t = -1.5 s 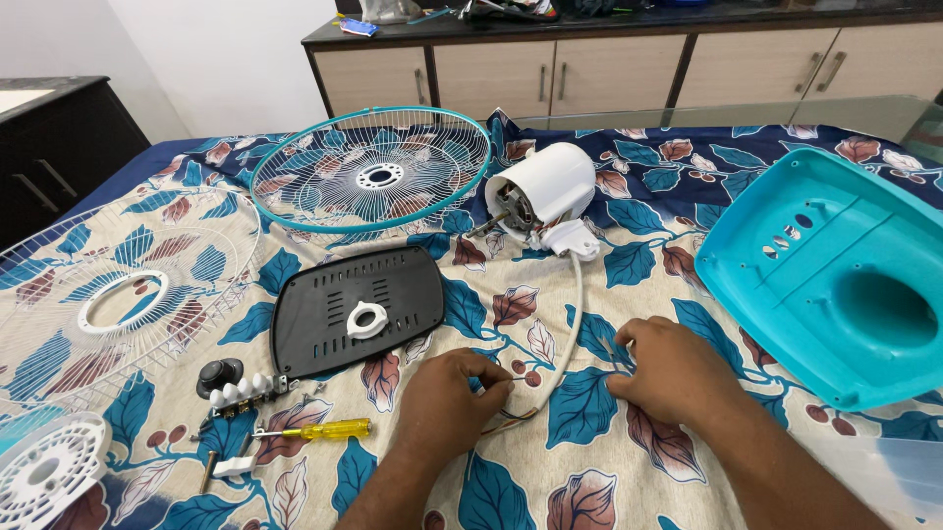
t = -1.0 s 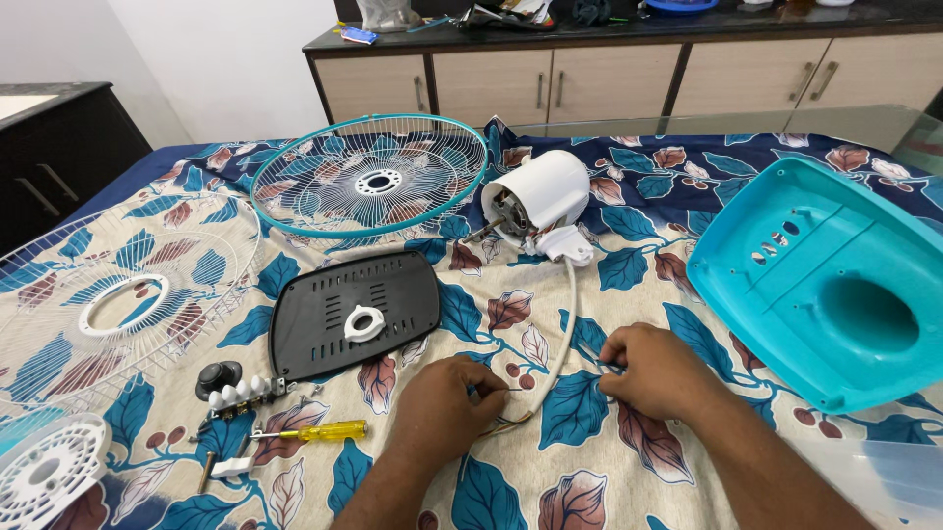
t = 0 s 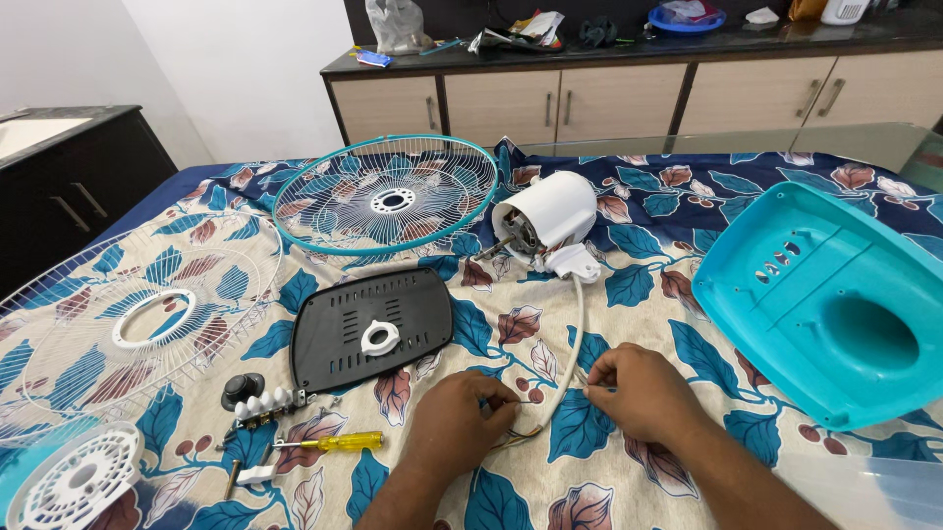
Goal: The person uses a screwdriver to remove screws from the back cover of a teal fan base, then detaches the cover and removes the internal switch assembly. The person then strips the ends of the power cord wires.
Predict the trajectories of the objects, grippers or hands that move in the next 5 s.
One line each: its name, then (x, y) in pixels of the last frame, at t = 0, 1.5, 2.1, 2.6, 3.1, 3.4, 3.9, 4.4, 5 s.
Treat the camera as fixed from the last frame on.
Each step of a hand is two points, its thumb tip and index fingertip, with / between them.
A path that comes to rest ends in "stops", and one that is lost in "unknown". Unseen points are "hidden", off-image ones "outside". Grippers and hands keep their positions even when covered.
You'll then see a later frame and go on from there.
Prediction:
small blue-handled scissors: (595, 387) (575, 401) (538, 400) (537, 399) (556, 383) (547, 398) (536, 407) stops
white power cord with thin wire ends: (570, 370) (572, 368) (577, 350) (579, 355) (575, 346) (575, 356) stops
left hand: (514, 409)/(510, 405) (513, 403)/(513, 395) (517, 393)/(515, 389) (520, 395)/(515, 396) (506, 385)/(512, 377) (503, 384)/(500, 383) (514, 386)/(507, 389) stops
right hand: (585, 393)/(596, 383) (603, 421)/(585, 395) (547, 420)/(548, 399) (535, 429)/(542, 402) (548, 391)/(538, 381) (543, 418)/(536, 411) (524, 431)/(533, 435) (529, 436)/(530, 436) (531, 438)/(531, 437)

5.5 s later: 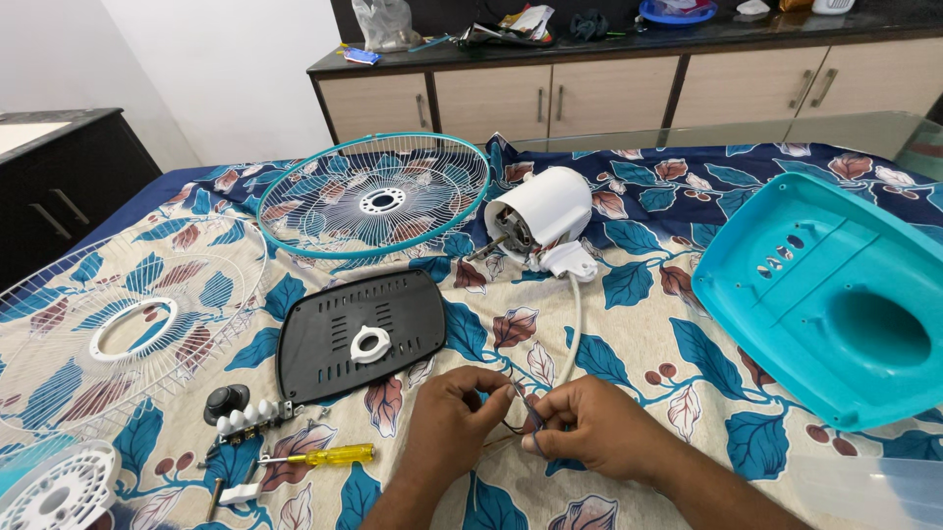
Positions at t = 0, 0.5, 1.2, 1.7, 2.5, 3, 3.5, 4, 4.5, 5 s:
right hand: (527, 447)/(530, 446) (531, 449)/(532, 447) (529, 445)/(534, 446) (547, 437)/(541, 421) (551, 430)/(536, 412) (547, 440)/(539, 417) (544, 439)/(541, 428) (533, 443)/(546, 444) stops

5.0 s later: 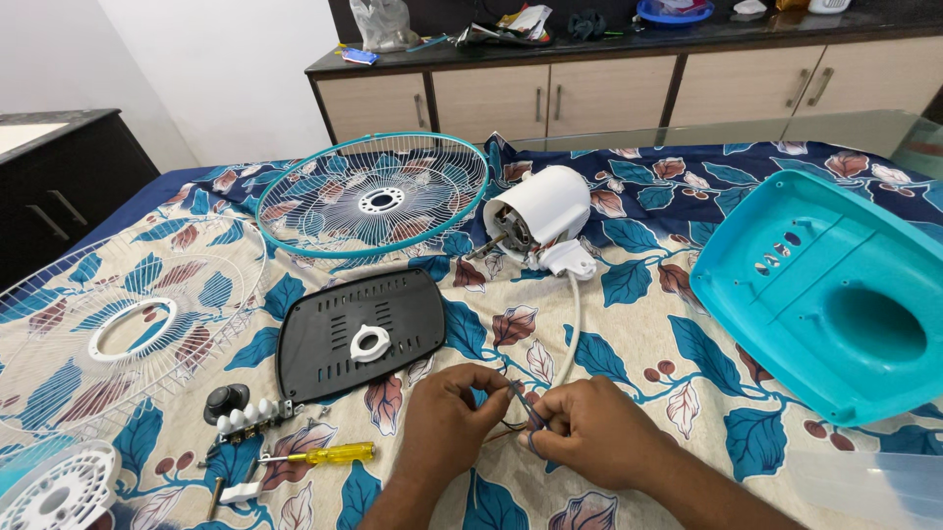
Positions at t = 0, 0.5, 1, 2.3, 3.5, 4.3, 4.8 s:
right hand: (529, 441)/(549, 444) (539, 436)/(548, 437) (532, 440)/(553, 441) (525, 436)/(545, 441) (538, 441)/(544, 427) (533, 436)/(540, 420) (523, 429)/(540, 414)

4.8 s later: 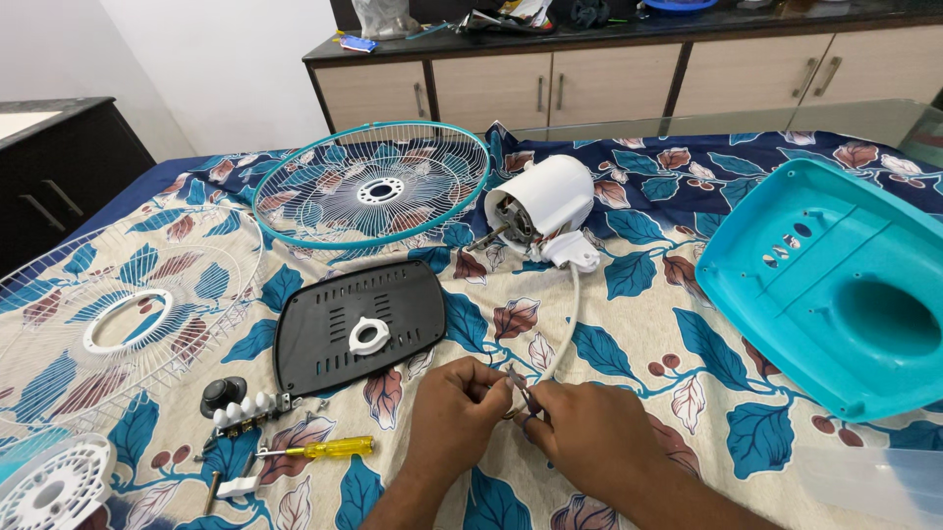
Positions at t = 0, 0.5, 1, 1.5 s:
right hand: (525, 427)/(542, 412) (528, 435)/(531, 425) (520, 436)/(530, 442) (516, 435)/(530, 448)

